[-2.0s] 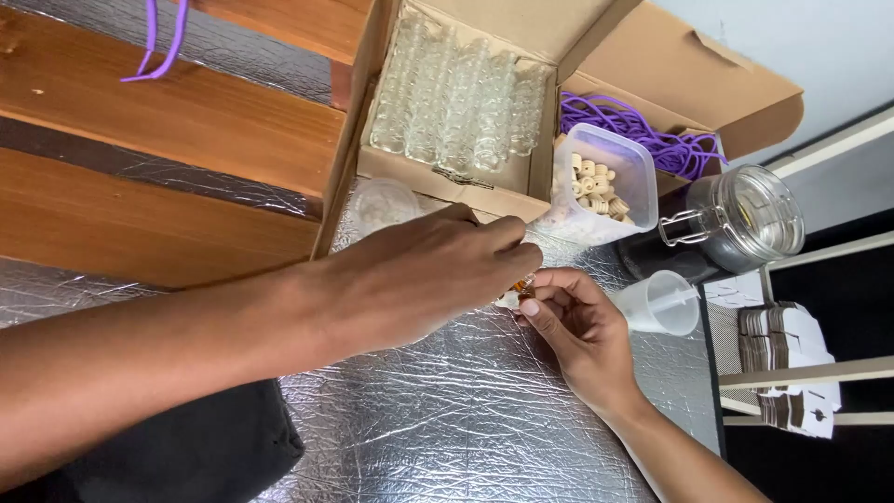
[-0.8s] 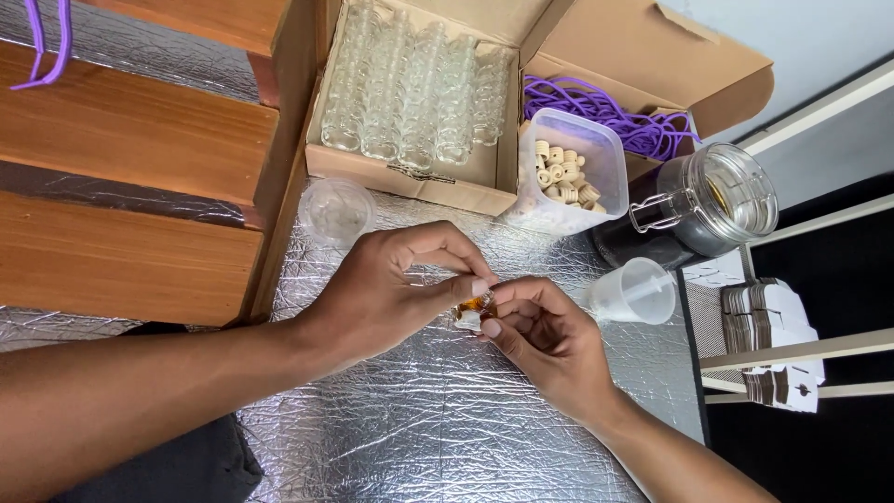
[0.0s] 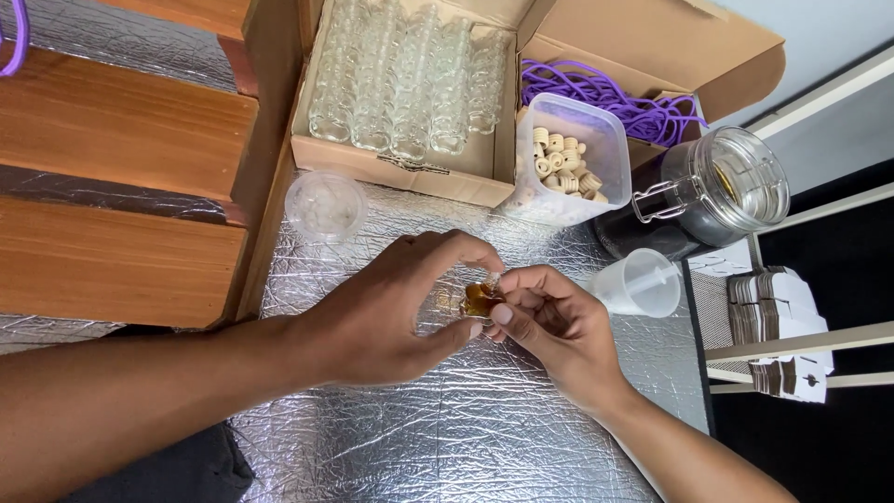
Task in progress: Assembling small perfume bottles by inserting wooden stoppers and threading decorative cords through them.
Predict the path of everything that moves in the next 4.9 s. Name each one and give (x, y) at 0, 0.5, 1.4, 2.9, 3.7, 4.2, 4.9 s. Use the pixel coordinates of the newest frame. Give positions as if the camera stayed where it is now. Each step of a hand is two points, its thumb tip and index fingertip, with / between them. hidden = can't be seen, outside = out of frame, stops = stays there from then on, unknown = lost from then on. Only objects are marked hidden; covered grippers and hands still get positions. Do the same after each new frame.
small glass perfume bottle with amber liquid: (481, 300) (480, 307) (485, 310) (479, 314) (484, 316) (487, 310) (488, 326)
left hand: (486, 324)/(493, 274) (472, 332)/(492, 275) (482, 335)/(494, 282) (471, 341)/(484, 286) (482, 344)/(493, 284) (484, 343)/(499, 284) (485, 357)/(503, 295)
right hand: (498, 319)/(496, 289) (498, 321)/(494, 295) (501, 324)/(494, 304) (496, 331)/(484, 311) (499, 332)/(490, 316) (501, 325)/(497, 315) (495, 342)/(486, 319)

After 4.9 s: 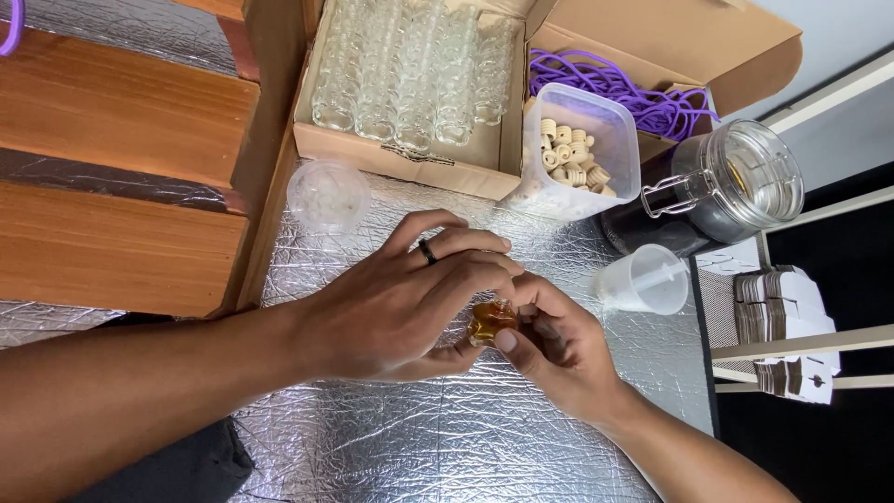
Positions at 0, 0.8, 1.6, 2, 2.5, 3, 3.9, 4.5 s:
small glass perfume bottle with amber liquid: (490, 321) (495, 314) (493, 317) (494, 315) (512, 301) (497, 289) (545, 284) (524, 277)
dark gray and yellow microfiber cloth: (165, 456) (165, 456) (165, 456) (165, 456) (165, 456) (158, 461) (480, 302) (470, 301)
left hand: (487, 352)/(506, 289) (485, 346)/(505, 280) (489, 344)/(506, 285) (491, 347)/(508, 285) (527, 372)/(566, 297) outside/(172, 454) (519, 367)/(533, 309) (442, 307)/(446, 262)
right hand: (498, 337)/(488, 314) (501, 329)/(500, 321) (498, 333)/(496, 325) (512, 325)/(507, 320) (528, 305)/(522, 295) (516, 301)/(516, 296) (566, 294)/(563, 282) (541, 277)/(534, 277)

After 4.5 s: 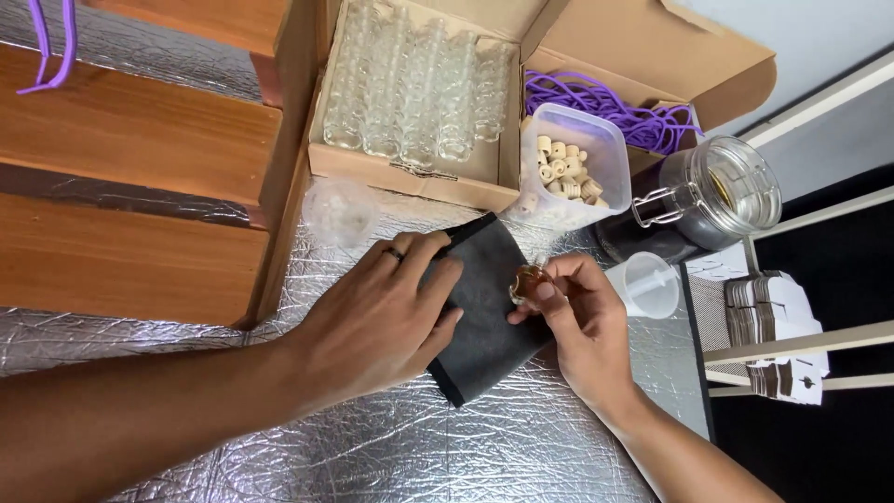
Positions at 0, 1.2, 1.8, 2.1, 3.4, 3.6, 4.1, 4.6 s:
small glass perfume bottle with amber liquid: (527, 284) (519, 294) (506, 296) (496, 312) stops
dark gray and yellow microfiber cloth: (475, 307) (479, 358) (480, 363) stops
left hand: (451, 312)/(454, 271) (450, 307)/(443, 297) (451, 308)/(479, 295) (464, 317)/(472, 323) (464, 320)/(468, 314) (460, 305)/(476, 299) (460, 324)/(469, 320) (458, 317)/(471, 317)
right hand: (542, 283)/(536, 284) (522, 307)/(519, 290) (510, 305)/(505, 269) (507, 330)/(495, 298) (508, 336)/(518, 279) (513, 332)/(515, 292) (501, 334)/(513, 292) (499, 324)/(504, 299)

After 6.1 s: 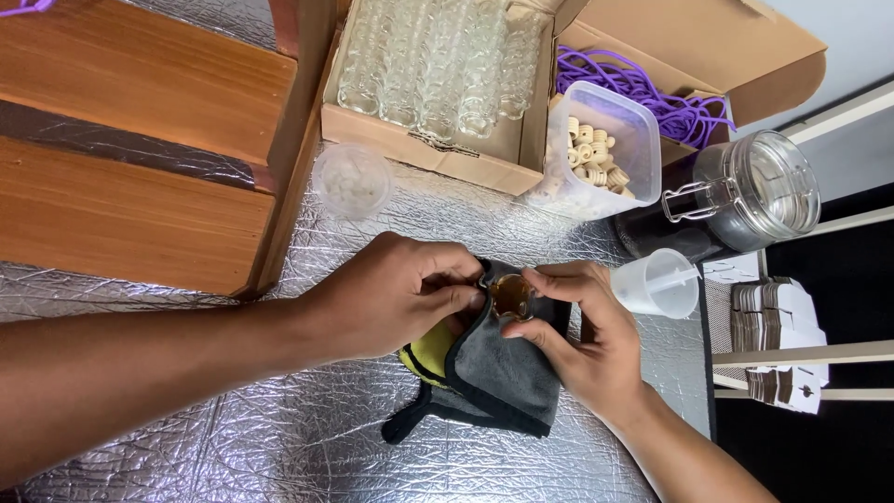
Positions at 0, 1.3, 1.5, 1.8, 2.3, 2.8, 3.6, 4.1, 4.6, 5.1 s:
left hand: (473, 303)/(487, 298) (476, 298)/(490, 296) (477, 292)/(461, 315) (483, 305)/(487, 294) (470, 291)/(492, 286) (465, 288)/(487, 300) (479, 310)/(480, 324) (477, 317)/(488, 318) (479, 311)/(494, 311) (473, 312)/(474, 317)
right hand: (506, 339)/(531, 283) (515, 316)/(529, 282) (516, 317)/(531, 280) (518, 317)/(539, 263) (519, 311)/(535, 256) (516, 320)/(529, 265) (525, 324)/(531, 305) (508, 337)/(532, 278) (533, 325)/(531, 318) (503, 337)/(532, 283)

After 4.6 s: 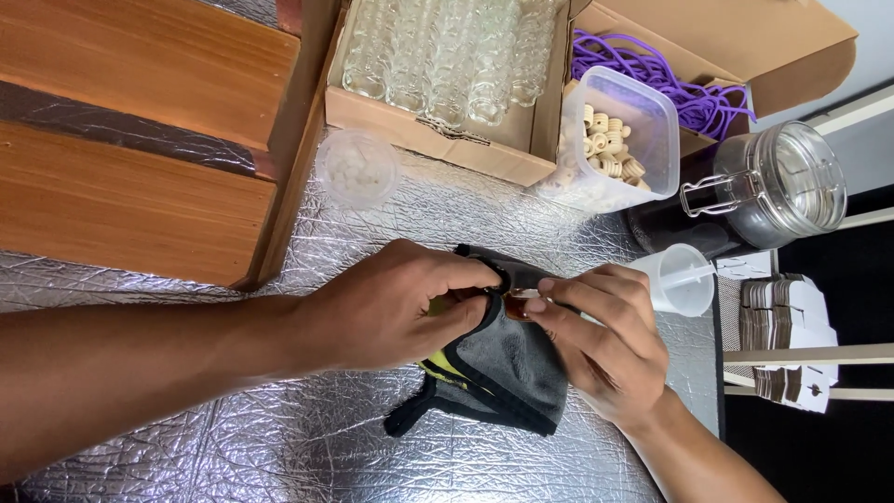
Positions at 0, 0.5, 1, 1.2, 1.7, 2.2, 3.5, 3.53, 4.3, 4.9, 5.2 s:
small glass perfume bottle with amber liquid: (520, 302) (524, 297) (525, 300) (523, 306) (519, 285) (507, 305) (544, 305) (541, 311) (516, 312) (518, 306) (533, 310)
dark gray and yellow microfiber cloth: (499, 356) (496, 358) (497, 357) (498, 358) (492, 348) (489, 351) (491, 342) (488, 339) (493, 318) (495, 344) (505, 344)
left hand: (486, 306)/(502, 306) (480, 306)/(481, 312) (484, 310)/(484, 322) (483, 310)/(487, 312) (476, 289)/(498, 283) (476, 279)/(496, 286) (466, 276)/(488, 278) (465, 271)/(484, 275) (470, 269)/(468, 235) (489, 298)/(505, 257) (508, 321)/(509, 280)
right hand: (542, 321)/(541, 314) (510, 332)/(541, 278) (514, 342)/(544, 277) (525, 331)/(541, 295) (529, 343)/(547, 265) (513, 334)/(542, 266) (529, 330)/(585, 274) (525, 335)/(577, 279) (500, 336)/(548, 283) (505, 334)/(554, 274) (515, 341)/(561, 288)

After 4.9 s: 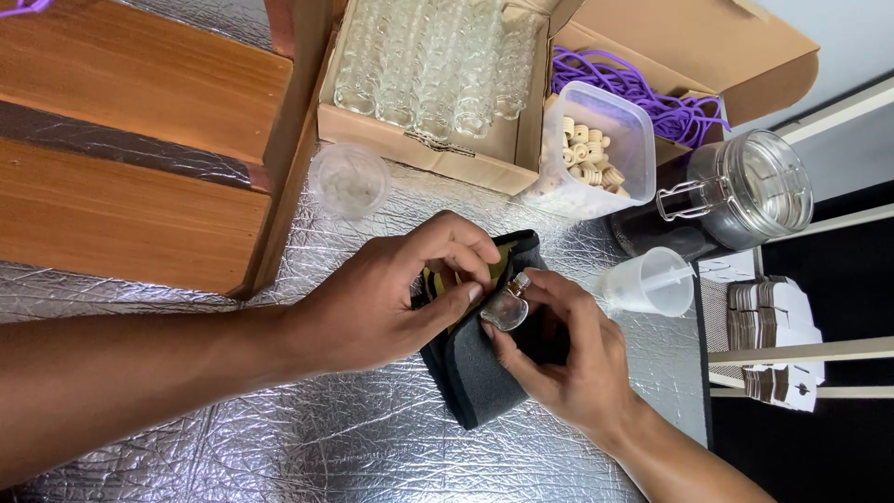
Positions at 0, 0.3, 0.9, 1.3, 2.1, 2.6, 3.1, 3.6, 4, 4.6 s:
small glass perfume bottle with amber liquid: (506, 307) (520, 311) (508, 311) (515, 321) (512, 323) (508, 319) (503, 318) (505, 319) (505, 316) (498, 327)
left hand: (476, 299)/(490, 259) (493, 321)/(495, 282) (490, 339)/(488, 331) (487, 320)/(495, 317) (496, 322)/(496, 320) (496, 320)/(491, 322) (487, 340)/(499, 308) (490, 330)/(500, 315) (494, 340)/(493, 323) (492, 355)/(474, 332)
right hand: (494, 336)/(539, 276) (503, 341)/(545, 289) (495, 340)/(527, 288) (498, 354)/(529, 293) (490, 350)/(522, 294) (495, 347)/(521, 288) (493, 349)/(521, 292) (491, 350)/(523, 290) (484, 353)/(514, 305) (474, 374)/(506, 316)

